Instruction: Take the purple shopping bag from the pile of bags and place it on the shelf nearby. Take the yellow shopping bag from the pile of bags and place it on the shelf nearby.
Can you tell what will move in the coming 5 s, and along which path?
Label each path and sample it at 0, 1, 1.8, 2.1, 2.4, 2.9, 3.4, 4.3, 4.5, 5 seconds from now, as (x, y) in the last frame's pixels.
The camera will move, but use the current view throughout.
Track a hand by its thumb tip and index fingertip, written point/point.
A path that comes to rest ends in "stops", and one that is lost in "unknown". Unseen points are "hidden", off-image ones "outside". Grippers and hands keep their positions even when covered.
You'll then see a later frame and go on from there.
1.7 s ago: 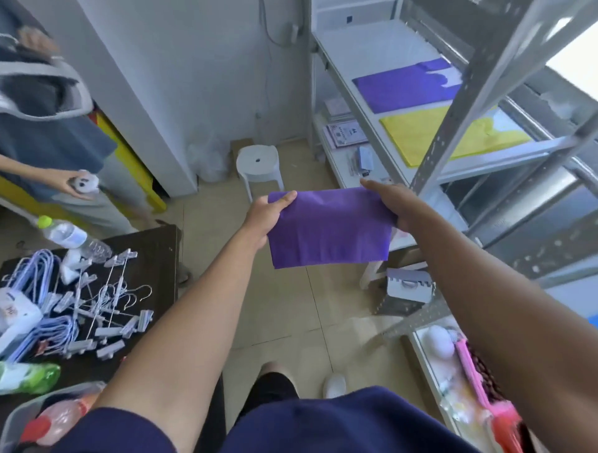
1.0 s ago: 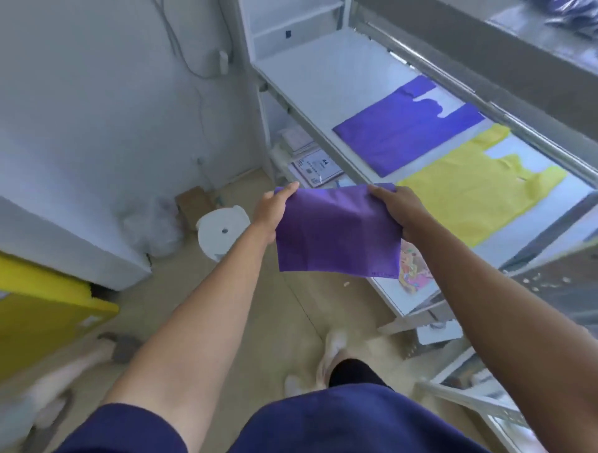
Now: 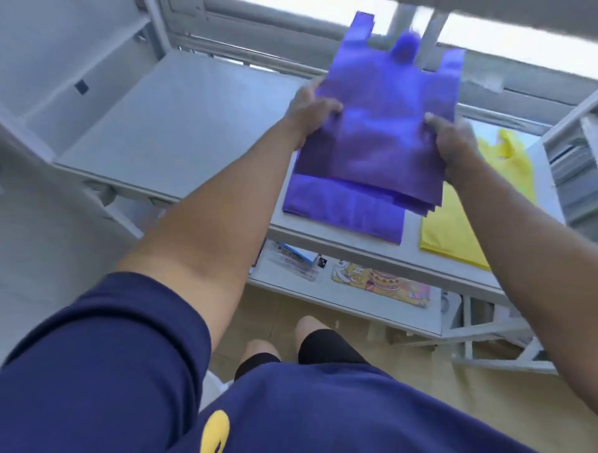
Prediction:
purple shopping bag: (381, 121) (356, 185) stops
left hand: (340, 112)/(339, 94) (339, 193)/(345, 138) outside outside outside outside outside outside outside outside
right hand: (422, 122)/(419, 124) (453, 204)/(479, 171) outside unknown

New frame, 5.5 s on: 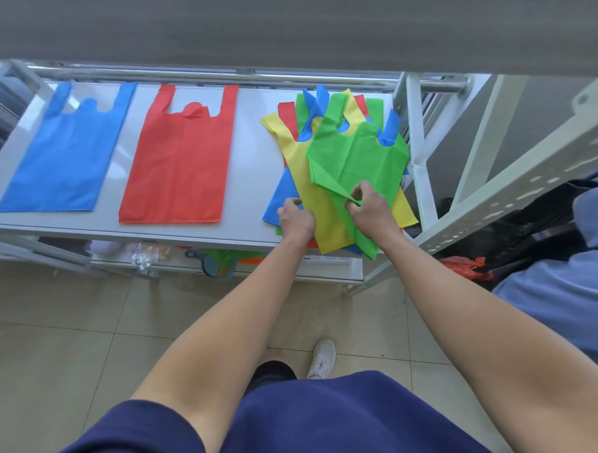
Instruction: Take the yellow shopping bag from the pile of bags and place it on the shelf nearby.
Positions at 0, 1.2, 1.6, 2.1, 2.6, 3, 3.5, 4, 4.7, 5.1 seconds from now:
yellow shopping bag: (316, 196) (283, 200) (274, 204) (284, 147) (273, 197) (192, 213) (29, 310) outside outside outside
left hand: (300, 214)/(300, 203) (271, 181)/(268, 163) (252, 182)/(260, 174) (247, 129)/(269, 116) (222, 172)/(226, 179) (98, 190)/(117, 212) outside outside outside outside
right hand: (348, 202)/(353, 198) (346, 222)/(334, 215) (309, 229)/(316, 210) (344, 139)/(308, 172) (306, 171)/(305, 160) (188, 159)/(200, 158) outside/(2, 259) outside outside outside

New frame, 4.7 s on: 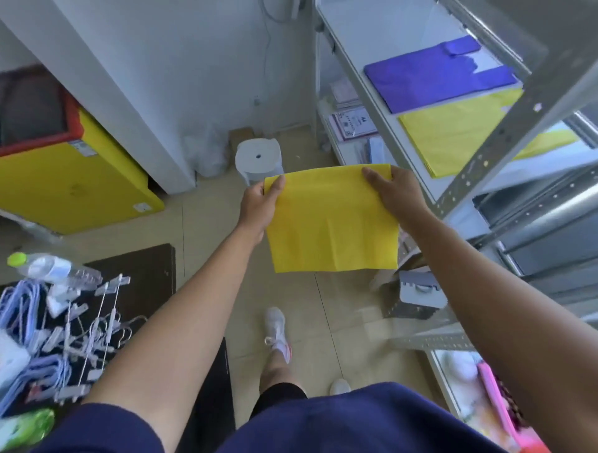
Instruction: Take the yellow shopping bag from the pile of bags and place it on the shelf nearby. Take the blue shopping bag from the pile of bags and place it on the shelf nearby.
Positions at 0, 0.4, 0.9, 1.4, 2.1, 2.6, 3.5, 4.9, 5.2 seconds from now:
yellow shopping bag: (333, 215) (356, 130) (422, 105) (497, 82) (463, 138) (471, 134) stops
left hand: (285, 175)/(282, 194) (331, 83)/(326, 99) (416, 70)/(419, 67) (485, 38)/(495, 32) (450, 100)/(466, 92) (442, 104)/(464, 89) (403, 254)/(468, 270) unknown
right hand: (365, 167)/(367, 177) (399, 99)/(403, 114) (461, 92)/(465, 101) (539, 69)/(564, 85) (493, 153)/(519, 141) (467, 130)/(500, 122) (394, 315)/(451, 368) unknown

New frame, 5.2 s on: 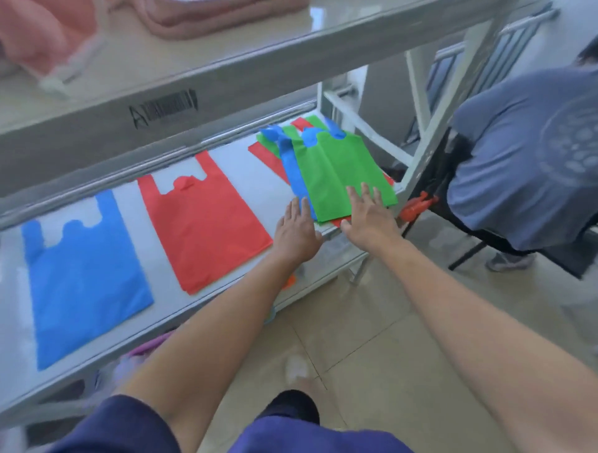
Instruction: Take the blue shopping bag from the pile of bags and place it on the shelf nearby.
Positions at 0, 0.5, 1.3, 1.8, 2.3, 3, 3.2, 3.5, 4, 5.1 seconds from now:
blue shopping bag: (295, 174) (295, 174) (314, 182) (326, 206) (303, 197) (310, 185) (315, 214) (291, 245) (198, 333) (43, 242)
green shopping bag: (342, 173) (342, 173) (346, 160) (339, 165) (337, 166) (333, 168) stops
left hand: (316, 231)/(301, 198) (300, 200)/(290, 194) (316, 190)/(311, 194) (321, 224)/(311, 225) (285, 158)/(281, 157) (284, 149)/(276, 151) (275, 194)/(278, 196) (246, 240)/(233, 249) (120, 365)/(111, 364) outside
right hand: (342, 220)/(353, 183) (318, 203)/(328, 189) (341, 171)/(347, 170) (344, 171)/(351, 169) (345, 177)/(351, 173) (331, 155)/(322, 177) (324, 174)/(315, 180) (288, 198)/(281, 203) (189, 278)/(182, 275) (68, 204)/(73, 206)

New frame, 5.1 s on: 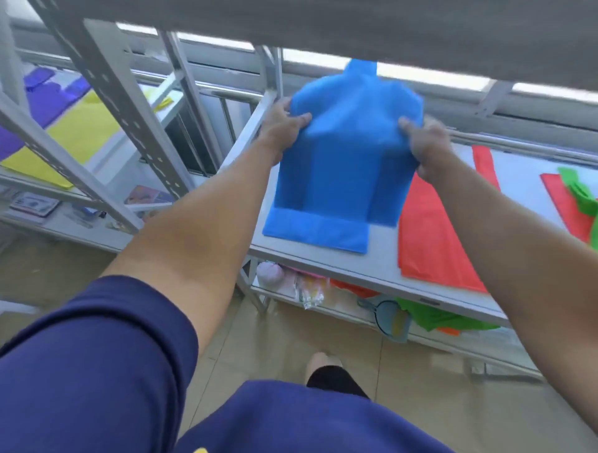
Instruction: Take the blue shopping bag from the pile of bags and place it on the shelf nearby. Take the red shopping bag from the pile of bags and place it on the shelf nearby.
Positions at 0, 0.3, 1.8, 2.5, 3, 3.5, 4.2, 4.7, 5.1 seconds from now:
blue shopping bag: (350, 145) (332, 201) stops
red shopping bag: (566, 205) (566, 205) (566, 205) (566, 205) (572, 291) (549, 284) (538, 282) (554, 253) (526, 282)
green shopping bag: (584, 196) (584, 196) (584, 196) (584, 196) outside outside outside outside outside
left hand: (311, 125)/(310, 112) (298, 186)/(294, 169) outside (595, 329)/outside outside outside outside outside outside
right hand: (394, 126)/(392, 130) (368, 197)/(364, 192) outside outside outside outside outside outside outside

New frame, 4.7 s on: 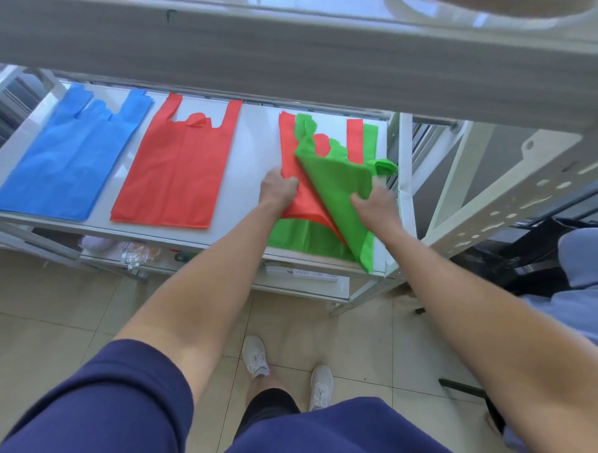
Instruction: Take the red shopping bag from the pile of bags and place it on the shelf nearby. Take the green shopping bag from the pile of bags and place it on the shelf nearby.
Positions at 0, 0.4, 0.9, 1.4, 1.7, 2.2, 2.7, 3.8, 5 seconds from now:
red shopping bag: (306, 191) (280, 219) (268, 185) (268, 164) (250, 173) (246, 237) (216, 234) (179, 159) (160, 171)
left hand: (293, 183)/(291, 181) (271, 220)/(269, 217) (252, 157)/(251, 148) (246, 136)/(250, 123) (218, 174)/(221, 174) (195, 224)/(199, 218) (151, 218)/(152, 206) (131, 156)/(129, 139) (154, 185)/(148, 153)
right hand: (354, 194)/(360, 188) (311, 234)/(309, 224) (325, 241)/(316, 230) (313, 186)/(287, 213) (290, 199)/(283, 193) (274, 206)/(269, 197) (239, 201)/(237, 192) (210, 155)/(219, 146) (218, 194)/(237, 162)

